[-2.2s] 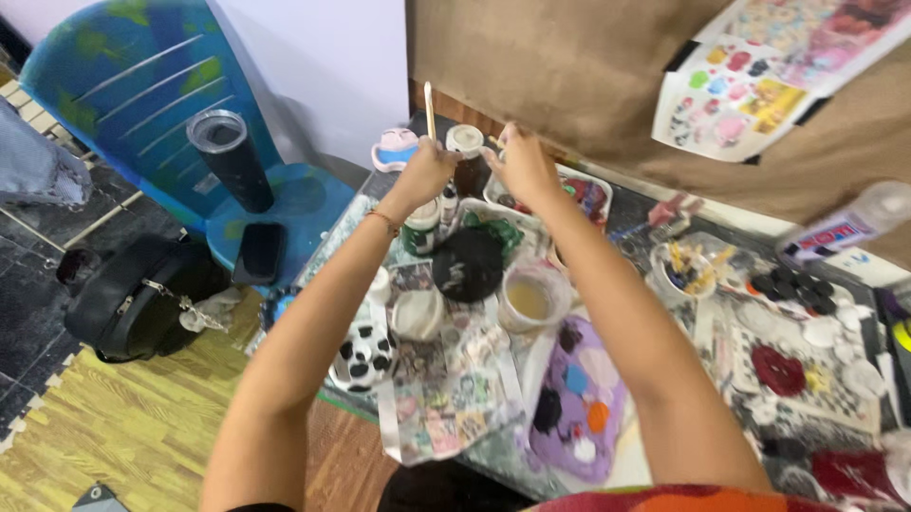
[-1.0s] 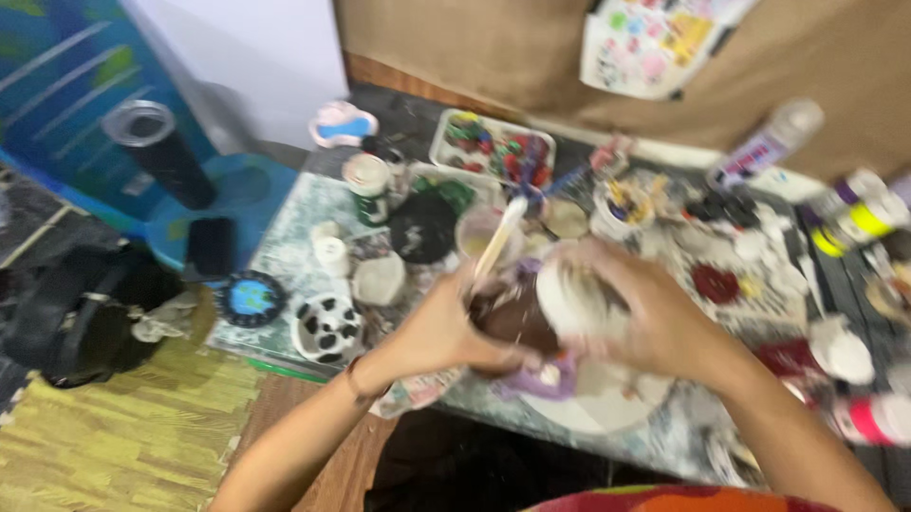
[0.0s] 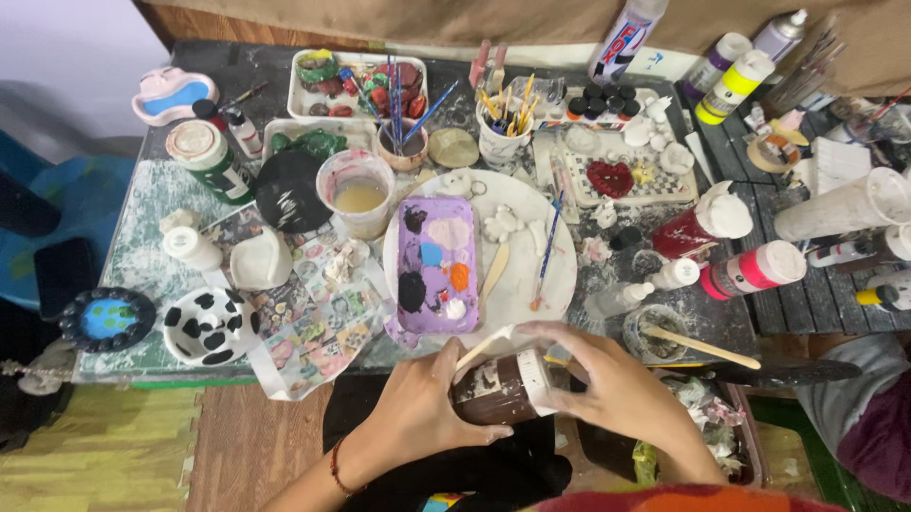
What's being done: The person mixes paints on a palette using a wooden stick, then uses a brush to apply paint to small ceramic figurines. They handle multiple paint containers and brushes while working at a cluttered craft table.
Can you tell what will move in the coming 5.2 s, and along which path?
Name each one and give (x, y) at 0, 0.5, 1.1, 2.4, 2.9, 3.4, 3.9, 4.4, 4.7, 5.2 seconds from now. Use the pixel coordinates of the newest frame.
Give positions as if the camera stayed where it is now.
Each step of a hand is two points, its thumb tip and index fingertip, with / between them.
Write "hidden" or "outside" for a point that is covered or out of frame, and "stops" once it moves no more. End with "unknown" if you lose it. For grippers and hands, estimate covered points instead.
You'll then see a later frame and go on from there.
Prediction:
brown paint jar: (495, 391) (480, 398) (480, 403) (502, 385) (501, 388) (444, 386) (427, 378) (444, 382) stops
white jar lid: (537, 381) (524, 392) (527, 397) (549, 379) (547, 381) (544, 347) (508, 310) stops
round inner jar seal: hidden hidden hidden hidden hidden (476, 381) (461, 366) (481, 368) (478, 361) (520, 318)
wooden stick with white paint on its tip: (481, 348) (458, 343) (458, 357) (477, 342) (483, 346) (397, 342) (374, 361) (403, 366) (404, 361) (385, 362)
thin yellow paintbrush: (557, 361) (560, 387) hidden (585, 370) (576, 366) (570, 360) (564, 355) (529, 426) (523, 427) (584, 327)
left hand: (499, 437)/(462, 349) (486, 443)/(458, 349) (488, 449)/(462, 356) (506, 428)/(479, 338) (504, 433)/(474, 340) (448, 433)/(426, 322) (446, 419)/(409, 335) (457, 422)/(426, 347) (457, 418)/(424, 347) (444, 421)/(428, 342)
right hand: (531, 418)/(514, 340) (533, 433)/(505, 361) (549, 431)/(510, 374) (564, 417)/(547, 349) (548, 417)/(542, 349) (547, 383)/(548, 315) (518, 348)/(542, 316) (491, 403)/(490, 385) (496, 398)/(501, 385) (554, 319)/(553, 316)

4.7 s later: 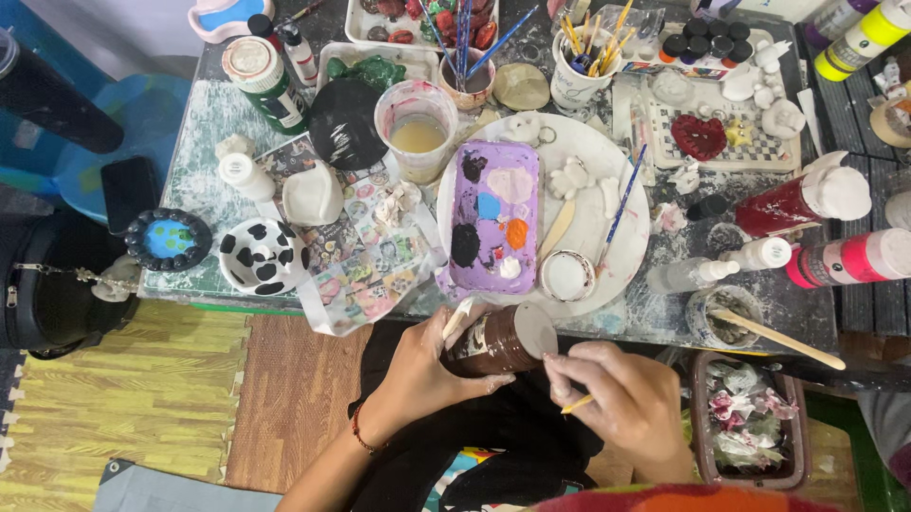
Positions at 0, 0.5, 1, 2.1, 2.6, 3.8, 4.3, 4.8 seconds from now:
brown paint jar: (497, 343) (493, 343) (485, 340) (502, 360) (506, 359) (496, 354) (475, 351) (471, 349)
round inner jar seal: (535, 330) (579, 288) (576, 279) (566, 281) stops
wooden stick with white paint on its tip: (455, 320) (436, 318) (426, 318) (427, 337) (436, 343) (433, 342) (408, 338) (405, 336)
thin yellow paintbrush: (578, 404) (651, 306) (637, 291) (651, 349) (628, 397) (597, 370) (570, 281) (534, 253)
left hand: (505, 383)/(478, 307) (490, 384)/(481, 302) (485, 383)/(470, 306) (496, 392)/(458, 341) (494, 396)/(487, 317) (493, 391)/(453, 302) (470, 388)/(459, 319) (465, 387)/(452, 313)
right hand: (551, 370)/(559, 359) (618, 293)/(617, 290) (609, 285)/(608, 279) (653, 387)/(638, 364) (646, 423)/(626, 397) (602, 365)/(603, 365) (572, 277)/(580, 276) (528, 250)/(534, 246)

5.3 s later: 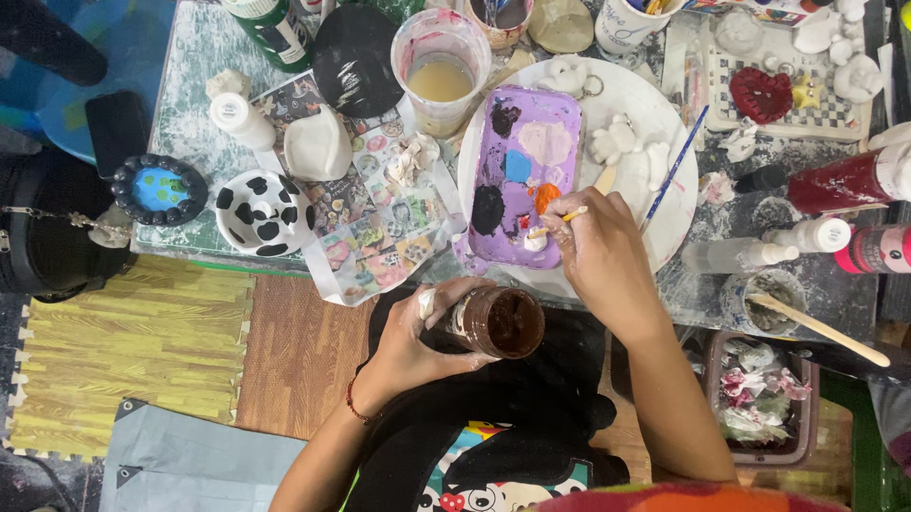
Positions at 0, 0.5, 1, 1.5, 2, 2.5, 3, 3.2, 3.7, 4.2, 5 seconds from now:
brown paint jar: (495, 321) (496, 319) (496, 318) (498, 318) (505, 322) (501, 318) (474, 307) (474, 307) (479, 305) (483, 306) (504, 314)
wooden stick with white paint on its tip: (426, 304) (425, 303) (425, 302) (429, 307) (439, 311) (429, 305) (397, 297) (399, 297) (404, 296) (407, 296) (431, 298)
thin yellow paintbrush: (564, 219) (562, 220) (565, 233) (644, 302) (563, 342) (599, 327) (574, 240) (563, 236) (559, 234) (606, 268) (681, 274)
left hand: (486, 362)/(477, 281) (487, 361)/(476, 279) (491, 356)/(476, 279) (493, 351)/(458, 273) (499, 357)/(453, 273) (489, 350)/(466, 276) (469, 339)/(412, 313) (469, 339)/(415, 311) (472, 339)/(427, 308) (476, 340)/(423, 311) (495, 346)/(453, 311)
right hand: (547, 226)/(557, 212) (544, 225)/(555, 212) (547, 234)/(552, 225) (638, 304)/(647, 291) (540, 338)/(563, 329) (613, 333)/(614, 315) (564, 237)/(573, 229) (550, 236)/(564, 225) (547, 234)/(560, 221) (592, 249)/(585, 234) (571, 278)/(651, 279)

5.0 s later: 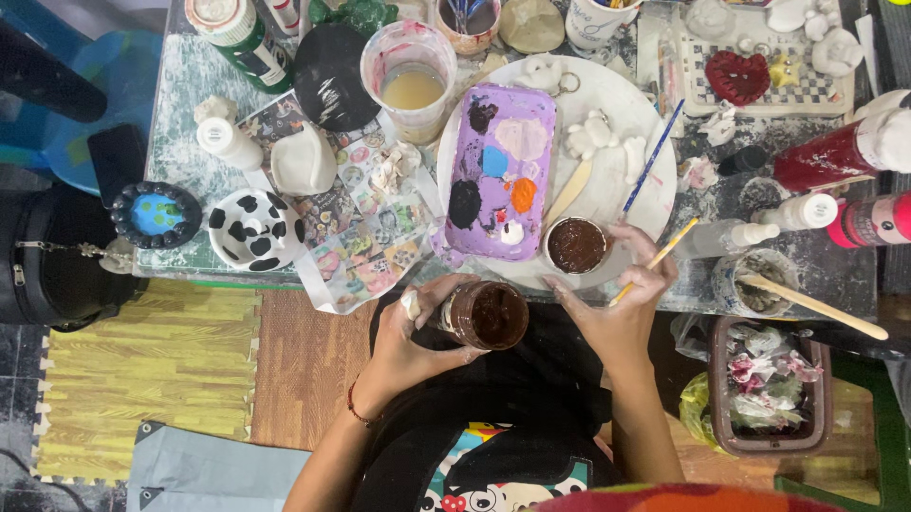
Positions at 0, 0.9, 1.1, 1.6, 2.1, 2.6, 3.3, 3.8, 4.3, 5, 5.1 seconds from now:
brown paint jar: (484, 314) (488, 314) (488, 315) (495, 320) (505, 335) (505, 337) (484, 346) (398, 312) (339, 279) (352, 300) (355, 305)
white jar lid: (576, 246) (576, 246) (576, 246) (580, 307) (571, 334) (557, 325) (532, 336) (433, 288) (354, 247) (357, 250) (360, 266)
round inner jar seal: (576, 245) (576, 245) (576, 245) (580, 307) hidden hidden hidden hidden hidden hidden hidden
wooden stick with white paint on its tip: (411, 304) (414, 305) (416, 305) (438, 304) (476, 307) (467, 299) (440, 289) (337, 285) (258, 234) (265, 239) (273, 246)
thin yellow paintbrush: (653, 262) (648, 258) (644, 245) (678, 296) (656, 285) (596, 248) (567, 236) (462, 187) (378, 130) (357, 143) (354, 152)
left hand: (478, 347)/(433, 315) (482, 347)/(438, 315) (484, 346)/(445, 313) (499, 359)/(451, 268) (508, 379)/(499, 297) (517, 384)/(499, 300) (493, 397)/(478, 293) (429, 354)/(386, 270) (370, 310)/(329, 246) (365, 316)/(332, 246) (370, 321)/(338, 249)
right hand: (550, 275)/(623, 269) (552, 275)/(617, 274) (552, 276)/(614, 272) (561, 340)/(634, 312) (577, 370)/(626, 332) (577, 368)/(574, 263) (556, 362)/(541, 263) (467, 321)/(452, 239) (379, 276)/(360, 154) (383, 290)/(357, 197) (383, 302)/(350, 207)

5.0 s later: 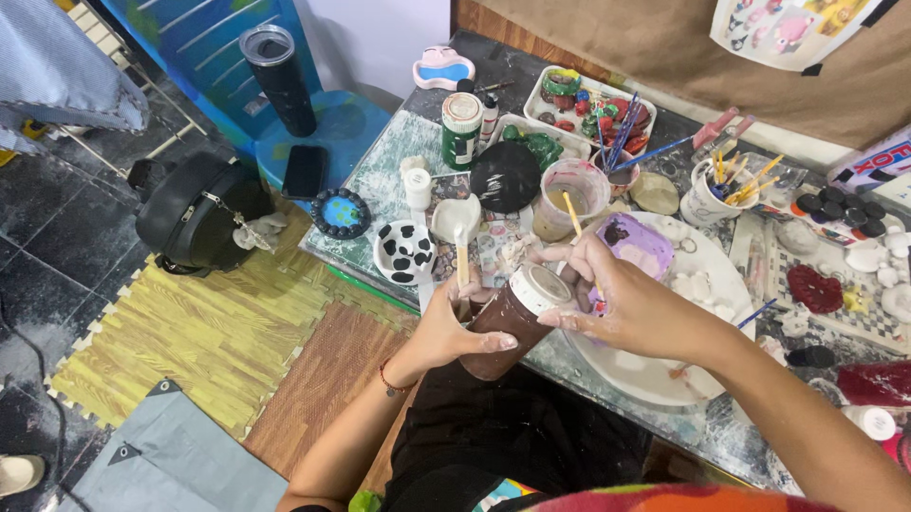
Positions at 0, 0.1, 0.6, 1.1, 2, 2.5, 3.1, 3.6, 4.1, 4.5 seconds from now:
brown paint jar: (507, 327) (511, 331) (531, 389) (563, 373) (569, 370) (570, 388) (567, 401) (573, 371) (546, 346) (446, 167)
white jar lid: (541, 290) (548, 300) (577, 356) (614, 349) (624, 346) (631, 382) (631, 395) (629, 354) (581, 317) (446, 122)
wooden stick with white paint on its tip: (461, 259) (463, 265) (520, 285) (519, 301) (521, 313) (529, 305) (531, 300) (509, 321) (469, 284) (359, 126)
thin yellow paintbrush: (575, 222) (578, 226) (611, 290) (651, 264) (656, 273) (658, 320) (656, 312) (659, 274) (623, 234) (511, 31)
left hand: (510, 344)/(497, 284) (511, 349)/(501, 288) (514, 381)/(547, 329) (562, 403)/(537, 340) (575, 408)/(561, 334) (559, 420)/(565, 346) (555, 414)/(533, 347) (576, 404)/(531, 347) (547, 372)/(513, 313) (453, 191)/(422, 160)
right hand: (548, 326)/(548, 256) (552, 333)/(549, 260) (606, 397)/(601, 277) (600, 377)/(627, 306) (602, 375)/(620, 308) (659, 421)/(616, 351) (649, 442)/(613, 355) (608, 397)/(618, 312) (595, 358)/(576, 273) (454, 155)/(479, 90)

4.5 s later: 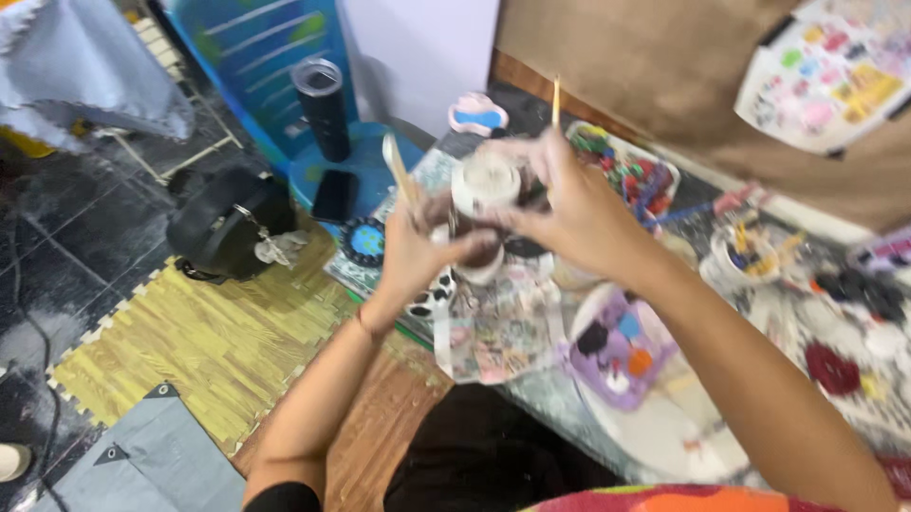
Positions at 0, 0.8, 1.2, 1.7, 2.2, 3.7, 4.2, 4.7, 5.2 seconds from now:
brown paint jar: (480, 220) (435, 147) (432, 157) (432, 157) hidden hidden hidden hidden hidden
white jar lid: (487, 183) (437, 120) (436, 106) hidden hidden hidden hidden hidden hidden
wooden stick with white paint on its tip: (401, 174) (391, 122) (429, 107) (736, 371) (870, 508) outside outside outside outside
thin yellow paintbrush: (555, 108) (476, 85) (530, 108) (809, 471) outside outside outside outside outside
left hand: (483, 242)/(456, 209) (438, 166)/(408, 146) (478, 145)/(479, 136) (778, 479)/(744, 441) outside outside outside outside outside
right hand: (490, 212)/(519, 155) (442, 149)/(458, 108) (506, 163)/(517, 154) outside/(761, 502) outside outside outside outside outside

